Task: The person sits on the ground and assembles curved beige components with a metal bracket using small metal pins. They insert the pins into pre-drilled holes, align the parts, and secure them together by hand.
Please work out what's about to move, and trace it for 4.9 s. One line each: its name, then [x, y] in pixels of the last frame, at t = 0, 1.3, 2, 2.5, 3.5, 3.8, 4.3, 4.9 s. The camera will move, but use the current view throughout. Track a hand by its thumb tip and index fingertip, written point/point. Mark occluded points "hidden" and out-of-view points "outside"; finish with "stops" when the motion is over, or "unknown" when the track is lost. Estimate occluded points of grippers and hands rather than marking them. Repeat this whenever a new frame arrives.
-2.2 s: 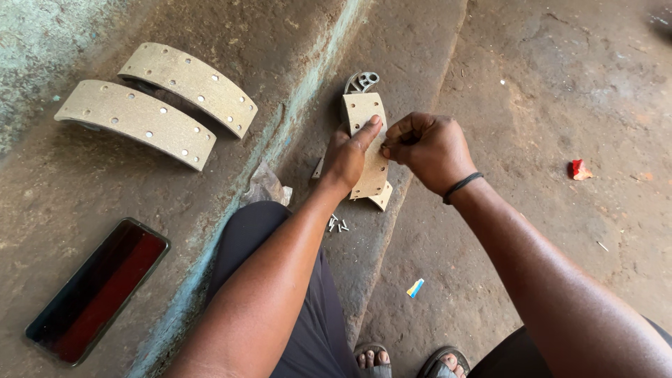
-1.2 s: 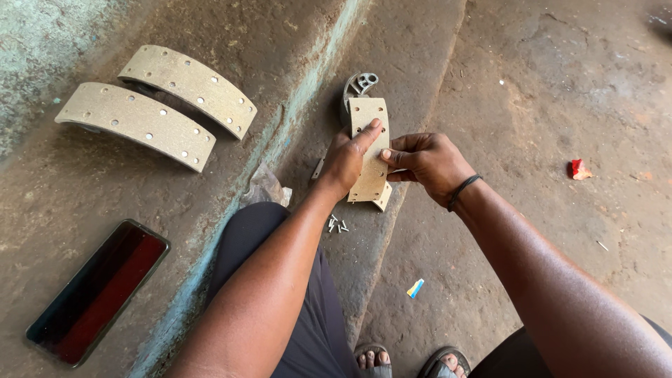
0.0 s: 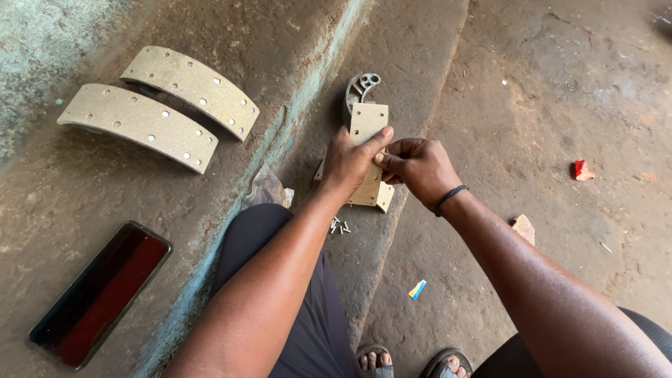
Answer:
brake shoe with beige lining: [369, 153] [345, 140] [353, 143] [358, 144] [370, 157] [375, 157] [378, 152] [373, 160]
left hand: [388, 130]/[383, 133] [338, 109]/[350, 111] [326, 103]/[351, 103] [335, 102]/[359, 99] [364, 119]/[379, 126] [370, 123]/[388, 132] [374, 120]/[388, 125] [369, 120]/[390, 139]
right hand: [378, 157]/[381, 161] [367, 188]/[367, 182] [351, 230]/[344, 225] [344, 231]/[344, 223] [373, 183]/[375, 177] [369, 182]/[371, 176] [370, 179]/[375, 174] [371, 177]/[385, 167]

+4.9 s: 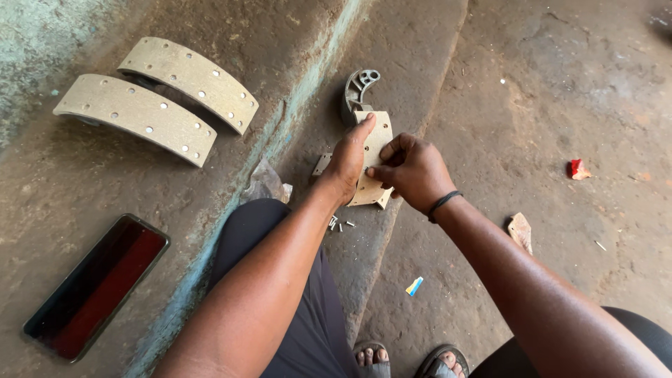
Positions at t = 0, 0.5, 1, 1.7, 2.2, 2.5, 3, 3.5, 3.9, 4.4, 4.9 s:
brake shoe with beige lining: [373, 155] [360, 148] [353, 141] [348, 135] [363, 150] [364, 149] [362, 148] [368, 150] [370, 155] stops
left hand: [369, 115]/[389, 134] [341, 104]/[367, 116] [316, 86]/[337, 88] [314, 83]/[347, 85] [343, 90]/[378, 109] [338, 91]/[375, 109] [336, 90]/[373, 104] [345, 97]/[381, 116] [373, 115]/[388, 123] [384, 123]/[393, 133] [382, 124]/[386, 126]
right hand: [370, 171]/[385, 162] [386, 167]/[387, 163] [351, 223]/[339, 221] [378, 181]/[382, 177] [384, 135]/[382, 123] [382, 139]/[385, 131] [378, 147]/[383, 141] [379, 145]/[385, 147] [382, 148]/[385, 146] [387, 151]/[389, 150] [389, 149]/[386, 148]

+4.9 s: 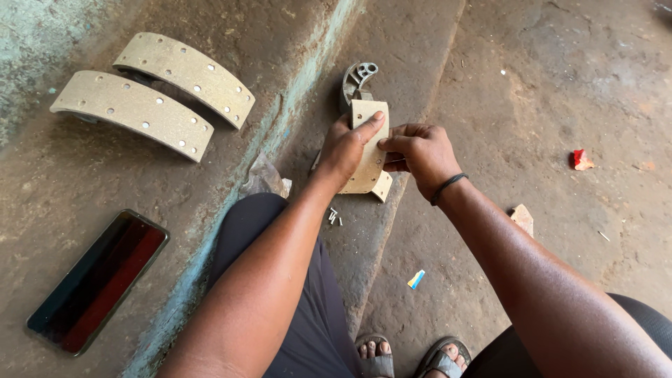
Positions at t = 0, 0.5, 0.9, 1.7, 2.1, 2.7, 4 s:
brake shoe with beige lining: [369, 149] [350, 129] [348, 129] [347, 128] [358, 140] [364, 148] [344, 126]
left hand: [378, 114]/[382, 117] [350, 92]/[353, 92] [332, 82]/[352, 90] [323, 79]/[348, 81] [340, 87]/[369, 99] [341, 90]/[383, 107] [309, 72]/[332, 70]
right hand: [385, 139]/[382, 139] [376, 153]/[378, 154] [340, 224]/[339, 219] [362, 194]/[361, 192] [373, 140]/[372, 134] [363, 146]/[368, 142] [330, 220]/[325, 212]

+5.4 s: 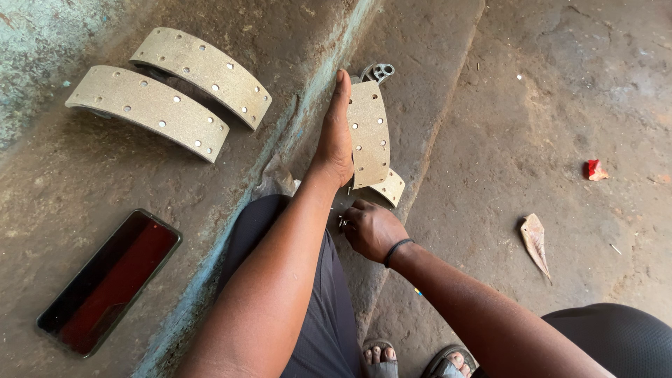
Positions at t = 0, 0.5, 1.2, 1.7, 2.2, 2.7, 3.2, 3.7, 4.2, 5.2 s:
brake shoe with beige lining: [369, 133] [369, 135] [375, 139] [400, 154] [399, 157] [401, 158] [359, 130] [370, 132] [370, 133] [388, 158]
left hand: [338, 79]/[348, 74] [337, 79]/[353, 77] [382, 94]/[387, 103] [377, 100]/[416, 118] [374, 103]/[418, 127] [381, 104]/[419, 130] [318, 74]/[347, 75] [335, 79]/[352, 76] [331, 82]/[355, 78] [376, 99]/[411, 115]
right hand: [347, 230]/[345, 220] [345, 232]/[346, 225] [405, 179]/[409, 175] [429, 136]/[431, 130] [420, 148]/[421, 139] [416, 143]/[436, 134] [363, 212]/[359, 203] [338, 225]/[340, 227] [370, 226]/[371, 221] [396, 144]/[390, 140]

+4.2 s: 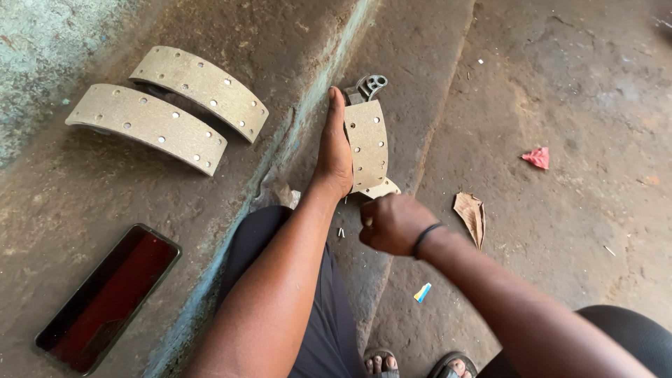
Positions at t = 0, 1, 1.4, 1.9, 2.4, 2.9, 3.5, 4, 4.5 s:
brake shoe with beige lining: [368, 144] [385, 167] [386, 167] [383, 159] [366, 140] [352, 95] [245, 31] [225, 30] [237, 39]
left hand: [329, 95]/[351, 90] [373, 111]/[406, 125] [372, 118]/[385, 118] [362, 105]/[399, 113] [339, 108]/[357, 105] [367, 99]/[366, 94] [267, 21]/[260, 39] [262, 41]/[243, 53] [358, 133]/[309, 127]
right hand: [369, 234]/[370, 229] [393, 154]/[388, 150] [394, 151]/[396, 153] [395, 152]/[388, 137] [369, 194]/[402, 136] [370, 163]/[402, 117] [418, 202]/[430, 175] [421, 208]/[426, 180] [421, 224]/[430, 214]

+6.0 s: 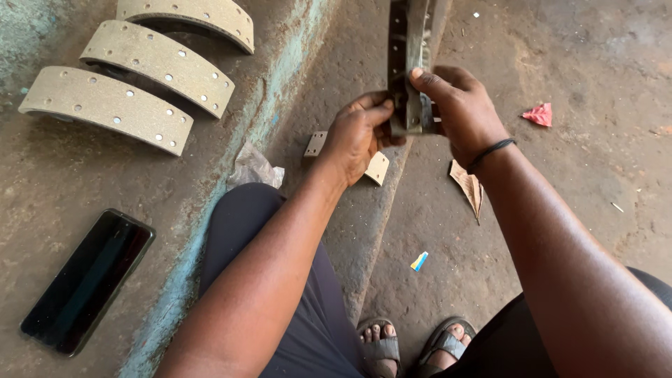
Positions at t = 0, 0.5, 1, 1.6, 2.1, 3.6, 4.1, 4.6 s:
bare grey metal brake shoe: [411, 68] [386, 78] [321, 103] [310, 84] [326, 89] [343, 90] [343, 97] [345, 109]
curved beige brake lining: [372, 166] [372, 166] [372, 166] [365, 113] [357, 73] [364, 103] [357, 81] [356, 81]
left hand: [388, 103]/[398, 99] [374, 109]/[387, 104] [287, 57]/[317, 60] [267, 55]/[306, 44] [282, 59]/[321, 50] [377, 99]/[389, 94] [317, 59]/[369, 66] [310, 64]/[369, 72]
right hand: [417, 74]/[426, 71] [387, 120]/[416, 91] [359, 154]/[377, 119] [387, 141]/[400, 123] [370, 140]/[403, 106] [386, 137]/[387, 95] [360, 148]/[388, 98] [359, 143]/[389, 99]

